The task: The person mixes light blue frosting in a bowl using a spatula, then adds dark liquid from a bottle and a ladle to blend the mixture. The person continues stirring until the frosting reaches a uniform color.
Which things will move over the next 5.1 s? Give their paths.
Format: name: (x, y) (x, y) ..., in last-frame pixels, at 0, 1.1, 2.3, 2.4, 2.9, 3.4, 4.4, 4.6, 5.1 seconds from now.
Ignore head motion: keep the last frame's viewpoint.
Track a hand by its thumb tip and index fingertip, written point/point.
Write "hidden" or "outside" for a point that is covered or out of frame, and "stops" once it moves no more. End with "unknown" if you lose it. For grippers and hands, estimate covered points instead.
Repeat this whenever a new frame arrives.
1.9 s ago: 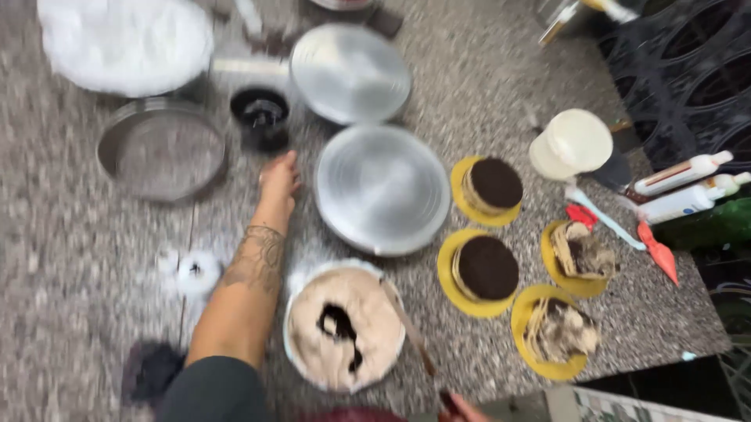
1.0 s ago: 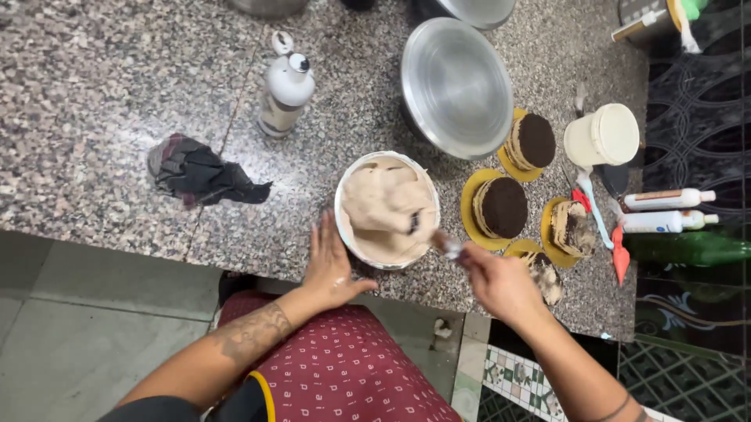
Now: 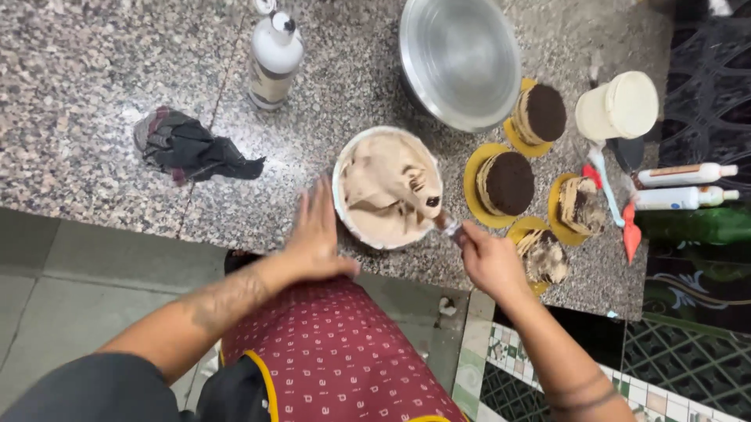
metal spatula with dark handle: (441, 220) (390, 248) (386, 250) (426, 234) (389, 249) (438, 228) (425, 242) (437, 234) (393, 249)
left hand: (364, 278)/(337, 186) (371, 266)/(359, 191) (373, 255)/(348, 175) (356, 283)/(338, 194) (372, 257)/(360, 183) (354, 280)/(336, 192) (371, 245)/(337, 166) (364, 268)/(367, 203) (375, 229)/(358, 165)
right hand: (455, 244)/(444, 229) (424, 263)/(410, 245) (423, 265)/(414, 252) (449, 251)/(437, 239) (423, 263)/(415, 247) (448, 252)/(440, 242) (439, 266)/(430, 255) (457, 251)/(443, 239) (422, 273)/(412, 251)

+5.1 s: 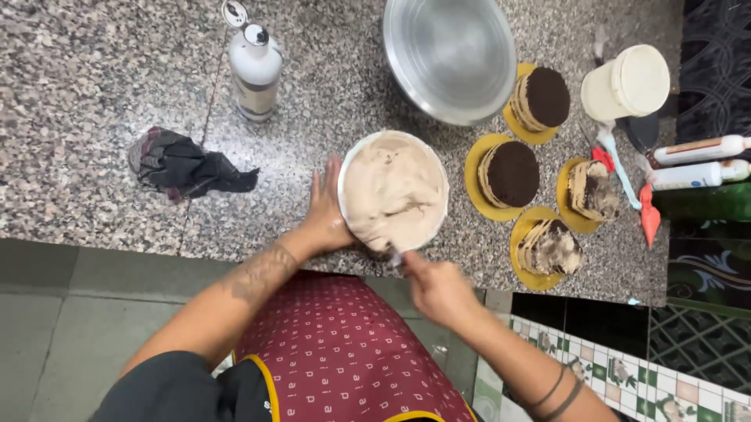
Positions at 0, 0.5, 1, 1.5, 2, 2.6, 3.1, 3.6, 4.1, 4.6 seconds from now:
metal spatula with dark handle: (392, 250) (444, 229) (390, 255) (449, 238) (397, 254) (395, 253) (448, 233) (394, 256) (460, 234) (414, 251)
left hand: (374, 230)/(352, 166) (362, 274)/(340, 193) (378, 251)/(357, 173) (361, 280)/(345, 188) (379, 264)/(379, 204) (382, 251)/(368, 181) (367, 277)/(352, 183) (381, 257)/(374, 186) (368, 272)/(343, 182) (395, 246)/(385, 185)
right hand: (423, 272)/(411, 250) (456, 249)/(447, 238) (426, 274)/(413, 258) (458, 259)/(449, 253) (433, 275)/(418, 260) (426, 269)/(416, 257) (460, 257)/(450, 247) (428, 266)/(423, 269) (467, 263)/(459, 253) (448, 265)/(439, 253)

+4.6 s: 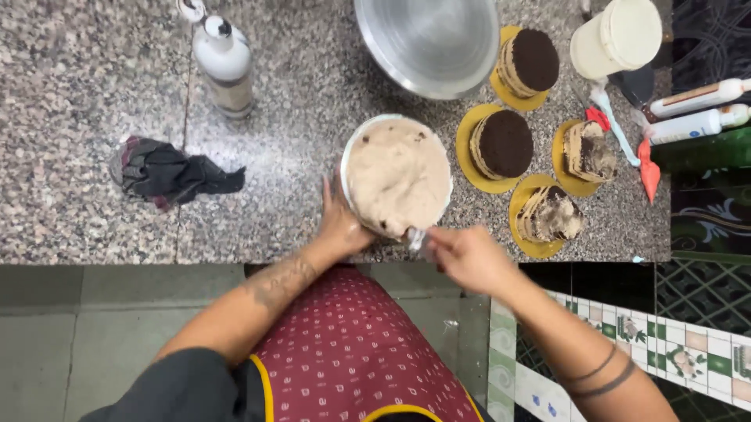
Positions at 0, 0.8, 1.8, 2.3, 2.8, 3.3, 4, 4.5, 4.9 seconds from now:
metal spatula with dark handle: (410, 236) (449, 217) (451, 210) (413, 240) (437, 229) (406, 241) (394, 230) (445, 221) (439, 247)
left hand: (392, 232)/(374, 172) (378, 269)/(352, 192) (378, 267)/(350, 184) (387, 241)/(364, 175) (372, 268)/(348, 182) (378, 246)/(373, 184) (384, 245)/(378, 187) (379, 242)/(356, 170) (393, 236)/(363, 177)
right hand: (445, 246)/(434, 235) (471, 227)/(459, 222) (475, 224)/(464, 223) (431, 258)/(423, 244) (460, 242)/(452, 233) (426, 255)/(416, 246) (417, 248)/(409, 230) (464, 243)/(458, 229) (460, 280)/(460, 260)

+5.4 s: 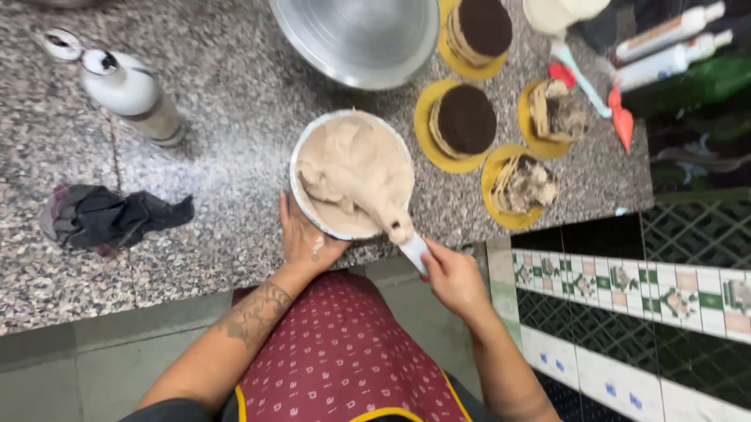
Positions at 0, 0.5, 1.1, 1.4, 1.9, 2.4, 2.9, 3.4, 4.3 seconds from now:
white bowl of beige frosting: (352, 175) (350, 171) (360, 168) (360, 167) (361, 169) (359, 167) (358, 167) (378, 179) (382, 173)
metal spatula with dark handle: (405, 237) (390, 206) (394, 212) (433, 279) (395, 250) (388, 253) (460, 186) (449, 185) (419, 202)
left hand: (358, 228)/(330, 182) (362, 231)/(301, 179) (362, 230)/(303, 180) (361, 225)/(303, 178) (356, 229)/(318, 183) (349, 229)/(316, 186) (350, 226)/(308, 183) (356, 224)/(306, 169) (350, 214)/(318, 157)
right hand: (426, 247)/(420, 238) (394, 245)/(390, 220) (408, 234)/(399, 231) (452, 304)/(447, 307) (448, 285)/(441, 268) (400, 269)/(396, 254) (478, 244)/(470, 221) (491, 219)/(466, 190) (468, 255)/(455, 230)

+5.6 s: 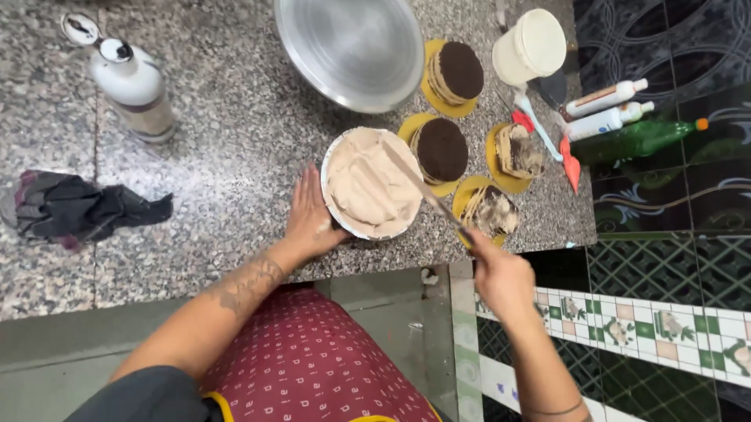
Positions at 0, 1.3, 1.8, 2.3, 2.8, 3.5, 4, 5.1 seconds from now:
metal spatula with dark handle: (434, 202) (388, 229) (417, 237) (416, 299) (392, 263) (431, 251) hidden (326, 230)
crumpled dark cloth: (80, 207) (80, 207) (80, 207) (80, 207) (80, 207) (80, 207) (101, 196) outside
left hand: (352, 231)/(321, 172) (371, 237)/(316, 181) (364, 238)/(323, 186) (357, 231)/(318, 188) (353, 238)/(332, 200) (354, 233)/(317, 191) (152, 189)/(66, 172) (0, 179)/outside
right hand: (482, 254)/(469, 228) (400, 276)/(396, 247) (432, 276)/(425, 271) (440, 331)/(433, 330) (433, 302)/(425, 284) (444, 305)/(438, 287) unknown

